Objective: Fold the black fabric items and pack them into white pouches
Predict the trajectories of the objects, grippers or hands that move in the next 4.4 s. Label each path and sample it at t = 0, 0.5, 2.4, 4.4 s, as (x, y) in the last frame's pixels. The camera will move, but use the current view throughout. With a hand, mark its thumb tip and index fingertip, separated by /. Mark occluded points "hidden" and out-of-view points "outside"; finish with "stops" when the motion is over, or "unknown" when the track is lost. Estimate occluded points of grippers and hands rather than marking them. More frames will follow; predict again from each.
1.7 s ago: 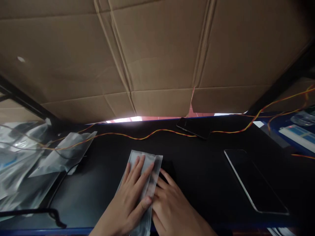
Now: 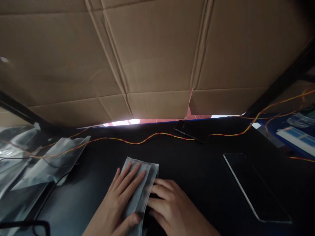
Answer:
translucent white zip pouch with logo: (137, 197) (135, 199) (141, 203) (81, 185)
left hand: (140, 219)/(143, 173) (143, 219)/(143, 177) outside (92, 197)/(91, 177)
right hand: (144, 212)/(134, 209) (148, 203)/(143, 202) (166, 223)/(156, 232) (202, 198)/(196, 180)

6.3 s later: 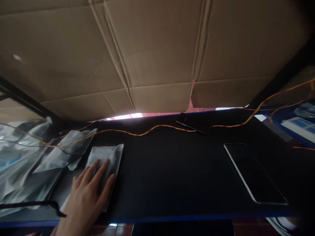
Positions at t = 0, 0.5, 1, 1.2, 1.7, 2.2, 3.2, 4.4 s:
translucent white zip pouch with logo: (97, 176) (153, 180) (163, 187) (164, 187) (161, 183) (159, 186) (150, 184) (91, 177)
black fabric item: hidden hidden hidden hidden hidden hidden (157, 185) (182, 176)
left hand: (106, 175)/(103, 162) (163, 183)/(162, 162) (181, 178)/(179, 157) (178, 178)/(178, 155) (168, 168)/(172, 151) (161, 171)/(165, 152) (150, 174)/(152, 154) (103, 168)/(110, 160)

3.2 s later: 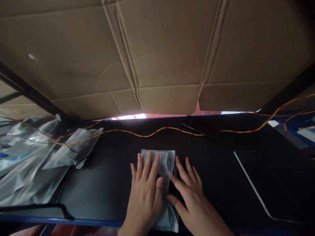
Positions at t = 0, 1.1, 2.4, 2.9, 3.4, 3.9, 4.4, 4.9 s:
translucent white zip pouch with logo: (157, 188) (97, 176) hidden (92, 178) stops
black fabric item: (162, 189) (190, 182) (200, 180) (198, 182) (182, 181) (176, 180) (174, 176) (176, 177)
left hand: (156, 176)/(159, 156) (109, 167)/(115, 159) unknown
right hand: (171, 190)/(163, 169) (214, 182)/(204, 171) (234, 177)/(231, 166) (221, 194)/(217, 189) unknown

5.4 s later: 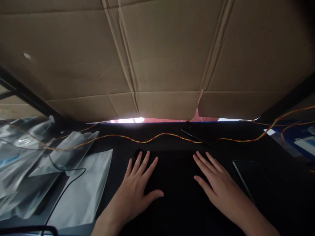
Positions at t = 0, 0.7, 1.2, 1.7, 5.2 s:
black fabric item: (175, 189) (173, 189) (173, 198) hidden (170, 178)
left hand: (161, 189)/(158, 158) (145, 158)/(152, 146) (133, 192)/(144, 184) unknown
right hand: (196, 176)/(192, 157) (201, 159)/(194, 149) (217, 196)/(206, 187) unknown

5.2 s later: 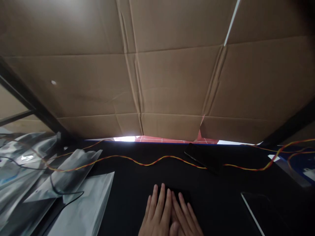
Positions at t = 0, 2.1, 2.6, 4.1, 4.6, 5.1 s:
translucent white zip pouch with logo: (86, 208) (132, 214) (142, 220) outside (154, 221) (152, 222)
black fabric item: (175, 211) (175, 218) (187, 219) hidden (157, 223) hidden
left hand: (171, 218)/(171, 194) (136, 220)/(141, 221) (148, 224)/(154, 226) outside/(172, 214) outside/(169, 211) outside/(165, 208)

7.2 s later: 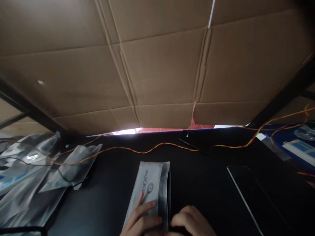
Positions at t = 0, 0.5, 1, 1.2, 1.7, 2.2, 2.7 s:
translucent white zip pouch with logo: hidden (160, 205) (165, 197) (141, 186) (93, 194) stops

